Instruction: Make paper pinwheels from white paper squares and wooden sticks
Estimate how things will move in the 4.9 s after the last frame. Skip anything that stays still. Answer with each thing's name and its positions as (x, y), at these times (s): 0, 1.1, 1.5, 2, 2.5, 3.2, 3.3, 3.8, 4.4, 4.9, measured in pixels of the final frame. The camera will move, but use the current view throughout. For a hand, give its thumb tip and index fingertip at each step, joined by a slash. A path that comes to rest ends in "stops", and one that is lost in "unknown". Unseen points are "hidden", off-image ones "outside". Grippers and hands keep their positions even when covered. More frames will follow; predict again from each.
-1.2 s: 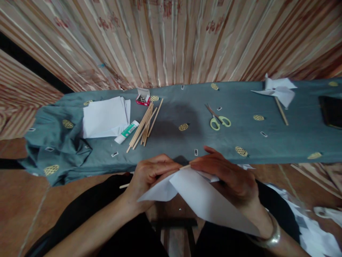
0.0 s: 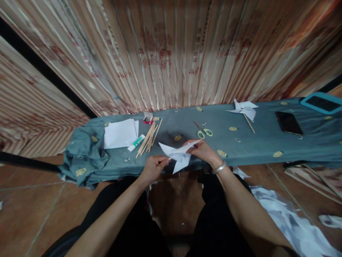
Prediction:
white paper pinwheel on a wooden stick: (178, 153) (176, 145) (172, 137) (165, 125) (159, 117) (164, 114) (163, 114) (177, 123) (173, 120) (170, 118)
left hand: (170, 160)/(170, 165) (170, 156)/(169, 162) (167, 150)/(167, 153) (164, 144)/(165, 142) (163, 136)/(163, 134) (167, 141)/(165, 139) (167, 141)/(165, 139) (173, 149)/(170, 146) (172, 147)/(169, 144) (171, 145)/(168, 143)
right hand: (185, 151)/(182, 150) (180, 145)/(179, 140) (185, 135)/(183, 132) (187, 131)/(186, 128) (161, 157)/(163, 159) (162, 154)/(164, 159) (165, 152)/(166, 156) (197, 124)/(200, 118) (192, 127)/(195, 122) (180, 134)/(183, 130)

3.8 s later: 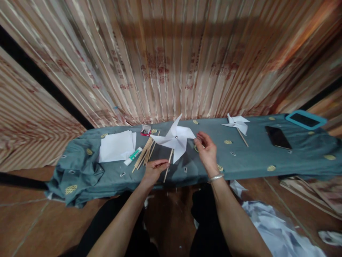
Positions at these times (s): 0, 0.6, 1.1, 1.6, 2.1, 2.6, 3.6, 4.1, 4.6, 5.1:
white paper pinwheel on a wooden stick: (175, 138) (172, 135) (169, 133) (170, 133) (170, 134) (177, 139) (170, 134) (167, 134) (168, 135) (170, 136)
right hand: (195, 139)/(197, 133) (190, 142)/(192, 137) (179, 149)/(181, 144) (175, 151)/(177, 147) (184, 147)/(184, 148) (198, 143)/(199, 139) (187, 148)/(187, 152) (181, 153)/(179, 156) (171, 160)/(171, 165) (165, 163)/(164, 170)

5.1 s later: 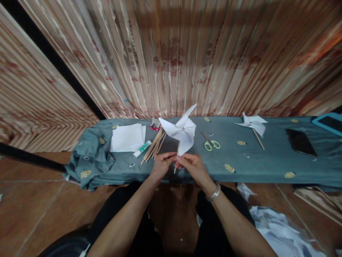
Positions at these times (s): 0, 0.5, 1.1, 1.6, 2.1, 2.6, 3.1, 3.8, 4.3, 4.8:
right hand: (176, 157)/(174, 164) (203, 142)/(203, 136) (198, 145)/(201, 137) (195, 146)/(199, 138) (195, 146)/(197, 139) (185, 151)/(187, 146) (200, 148)/(200, 145) (199, 147)/(203, 142) (189, 151)/(192, 146) (183, 153)/(184, 150)

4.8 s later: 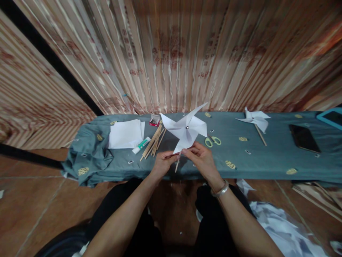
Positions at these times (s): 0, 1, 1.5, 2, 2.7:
right hand: (183, 150)/(184, 147) (205, 142)/(206, 136) (196, 145)/(197, 141) (185, 148)/(187, 148) (183, 150)/(185, 147)

